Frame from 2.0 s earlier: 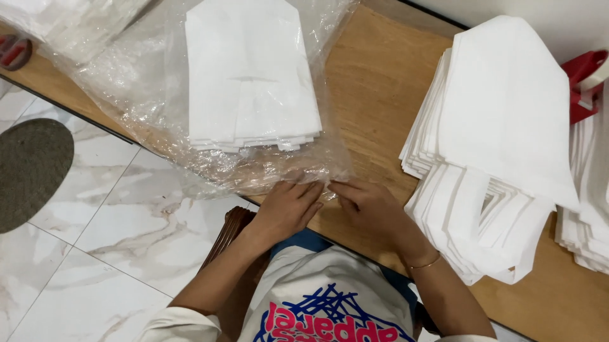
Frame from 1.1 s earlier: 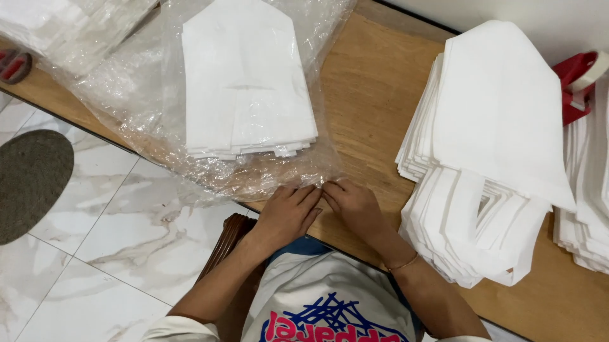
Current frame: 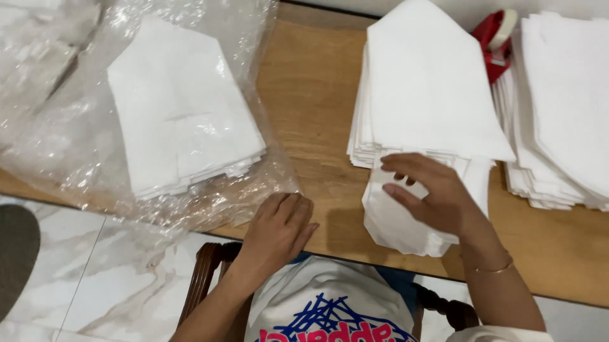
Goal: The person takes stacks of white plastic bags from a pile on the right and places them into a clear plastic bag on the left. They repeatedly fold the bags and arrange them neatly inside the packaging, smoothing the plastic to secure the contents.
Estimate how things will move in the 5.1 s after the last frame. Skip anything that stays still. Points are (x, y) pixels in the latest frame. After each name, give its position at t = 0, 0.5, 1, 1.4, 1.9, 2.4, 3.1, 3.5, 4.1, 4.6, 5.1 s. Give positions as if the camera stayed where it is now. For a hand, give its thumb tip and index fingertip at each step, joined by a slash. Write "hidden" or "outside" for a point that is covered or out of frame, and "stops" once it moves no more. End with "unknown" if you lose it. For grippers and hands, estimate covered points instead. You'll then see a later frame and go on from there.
bunch of white bags: (430, 90) (430, 90) (428, 90) (430, 90) (430, 89) (434, 80) (437, 71) (437, 71) (440, 73) (436, 78) (443, 81)
left hand: (317, 224)/(310, 202) (422, 129)/(405, 109) (403, 117)/(386, 109) (408, 124)/(391, 111) (401, 116)/(389, 103) (380, 120)/(383, 95) (386, 120)/(395, 110) (389, 120)/(397, 111) (410, 140)/(401, 115) (391, 128)/(398, 127) (416, 148)/(388, 111)
right hand: (388, 188)/(380, 168) (484, 126)/(496, 117) (480, 132)/(491, 128) (491, 141)/(497, 132) (488, 138)/(506, 126) (519, 145)/(521, 135) (475, 148)/(509, 128) (477, 144)/(497, 142) (485, 144)/(500, 145) (484, 146)/(491, 142) (498, 150)/(510, 144)

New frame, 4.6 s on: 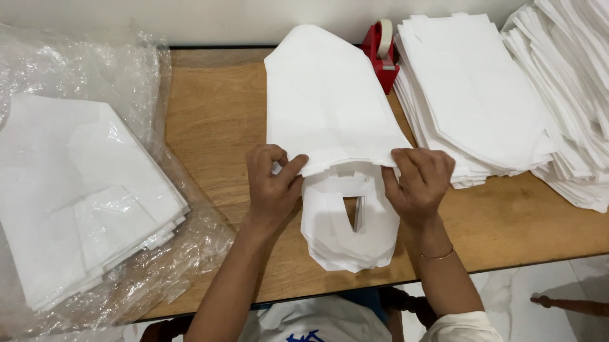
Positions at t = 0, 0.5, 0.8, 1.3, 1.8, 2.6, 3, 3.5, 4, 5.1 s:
bunch of white bags: (329, 103) (337, 103) (412, 79) (331, 126) (341, 131) (307, 130) (314, 140) (350, 158) (341, 160) (352, 168)
left hand: (300, 161)/(304, 160) (324, 178)/(277, 156) (341, 187)/(306, 161) (331, 186)/(358, 172) (335, 198)/(359, 186) (361, 183)/(365, 151) (340, 165)/(342, 141) (283, 151)/(268, 142) (269, 147)/(260, 136) (260, 166)/(249, 138)
right hand: (388, 156)/(391, 153) (400, 158)/(408, 151) (431, 150)/(452, 143) (398, 151)/(393, 135) (406, 147)/(414, 125) (343, 219)/(348, 172) (374, 181)/(369, 172) (425, 150)/(427, 151) (421, 154)/(439, 142) (442, 148)/(455, 147)

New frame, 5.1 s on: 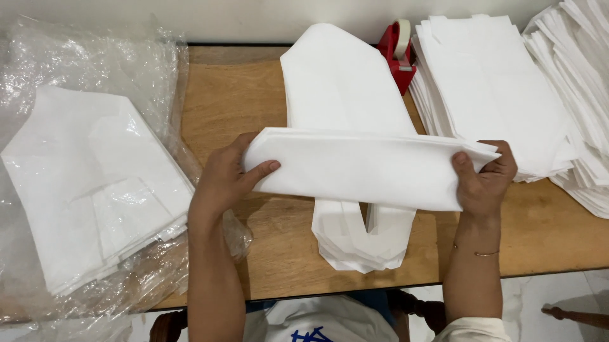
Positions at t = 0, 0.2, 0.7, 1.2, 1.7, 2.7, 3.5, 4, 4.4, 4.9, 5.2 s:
bunch of white bags: (366, 168) (364, 158) (365, 153) (355, 150) (300, 195) (216, 228) (233, 231) (142, 184) (121, 221) (141, 184) (121, 169)
clear plastic packaging bag: (100, 192) (100, 192) (100, 192) (100, 192) (100, 192) (101, 202) (106, 180) (102, 182) (114, 179) (119, 176) (110, 181)
left hand: (275, 163)/(265, 135) (262, 147)/(238, 164) (246, 140)/(239, 151) (242, 139)/(226, 147) (163, 167)/(144, 179) (149, 270)/(153, 262) (116, 179)/(134, 160) (160, 212)/(166, 205) (172, 243)/(180, 219) (204, 259)/(199, 233) (206, 254)/(196, 240)
right hand: (460, 151)/(473, 150) (466, 149)/(483, 147) (470, 147)/(485, 147) (463, 148)/(475, 152) (407, 211)/(395, 173) (308, 287)/(287, 230) (320, 304)/(293, 251) (214, 229)/(206, 217) (189, 242)/(190, 182) (216, 263)/(215, 244) (197, 234)/(168, 220)

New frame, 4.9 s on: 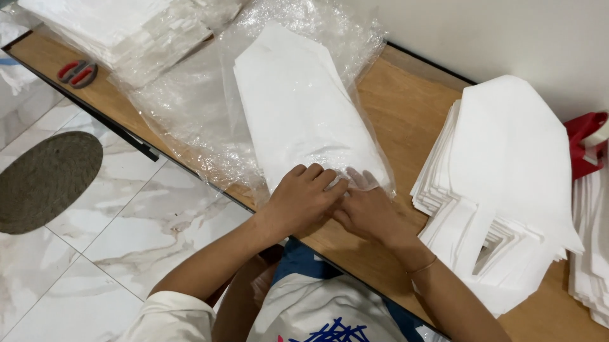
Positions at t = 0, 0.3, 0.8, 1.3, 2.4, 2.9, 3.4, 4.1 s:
bunch of white bags: (312, 123) (299, 105) (294, 109) (296, 109) (291, 98) stops
clear plastic packaging bag: (304, 109) (300, 108) (296, 109) (295, 108) (294, 104) (291, 103) stops
left hand: (329, 205)/(342, 183) (338, 201)/(342, 186) (337, 199)/(340, 189) (337, 198)/(336, 191) (264, 189)/(278, 178) (230, 175)/(242, 171) (284, 185)/(289, 185) (300, 187)/(301, 186)
right hand: (326, 215)/(330, 200) (315, 185)/(302, 161) (315, 187)/(302, 162) (318, 181)/(310, 157) (302, 179)/(296, 147) (293, 176)/(292, 145) (285, 178)/(288, 146) (263, 122)/(269, 100)

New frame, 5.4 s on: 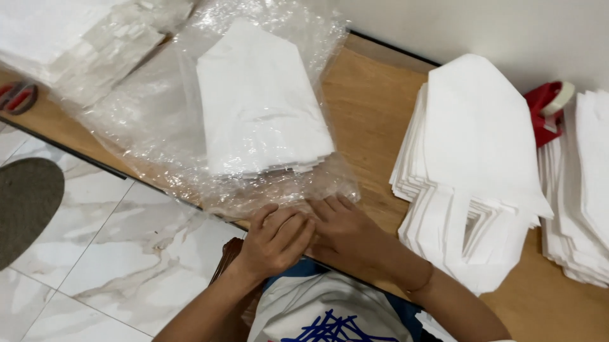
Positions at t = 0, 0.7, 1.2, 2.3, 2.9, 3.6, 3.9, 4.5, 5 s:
bunch of white bags: (481, 135) (501, 139) (500, 141) (568, 126) (571, 137) (596, 107) (556, 129) (504, 150) (512, 151)
clear plastic packaging bag: (265, 112) (294, 115) stops
left hand: (311, 229)/(314, 225) (468, 203)/(462, 177) (423, 193)/(440, 178) (499, 108)/(514, 100) (517, 139)/(520, 108) (553, 180)/(582, 142) (539, 164)/(586, 157) (482, 211)/(531, 207) (514, 187)/(555, 135)
right hand: (310, 248)/(303, 217) (527, 204)/(532, 192) (535, 211)/(527, 199) outside outside outside outside (593, 156)/outside (580, 198)/(585, 158)

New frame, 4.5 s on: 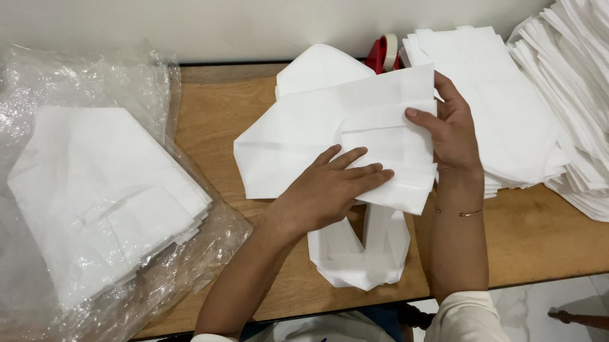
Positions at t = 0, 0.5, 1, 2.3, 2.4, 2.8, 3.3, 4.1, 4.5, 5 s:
bunch of white bags: (338, 138) (328, 147) (327, 154) (395, 136) (396, 137) (371, 155) (371, 152) (373, 148) (371, 150) (374, 143)
left hand: (352, 201)/(387, 178) (360, 170)/(358, 113) (355, 165)/(355, 135) (293, 137)/(291, 120) (292, 137)/(290, 120) (292, 140)/(290, 127) (281, 136)/(293, 117) (281, 146)/(295, 139) (308, 189)/(301, 129) (313, 208)/(304, 129)
right hand: (409, 109)/(421, 72) (401, 165)/(387, 126) (388, 163)/(393, 144) (502, 120)/(535, 101) (495, 124)/(526, 103) (461, 153)/(464, 140) (466, 146)/(469, 137) (464, 141)/(468, 132) (459, 144)/(464, 128) (462, 139)/(468, 127)

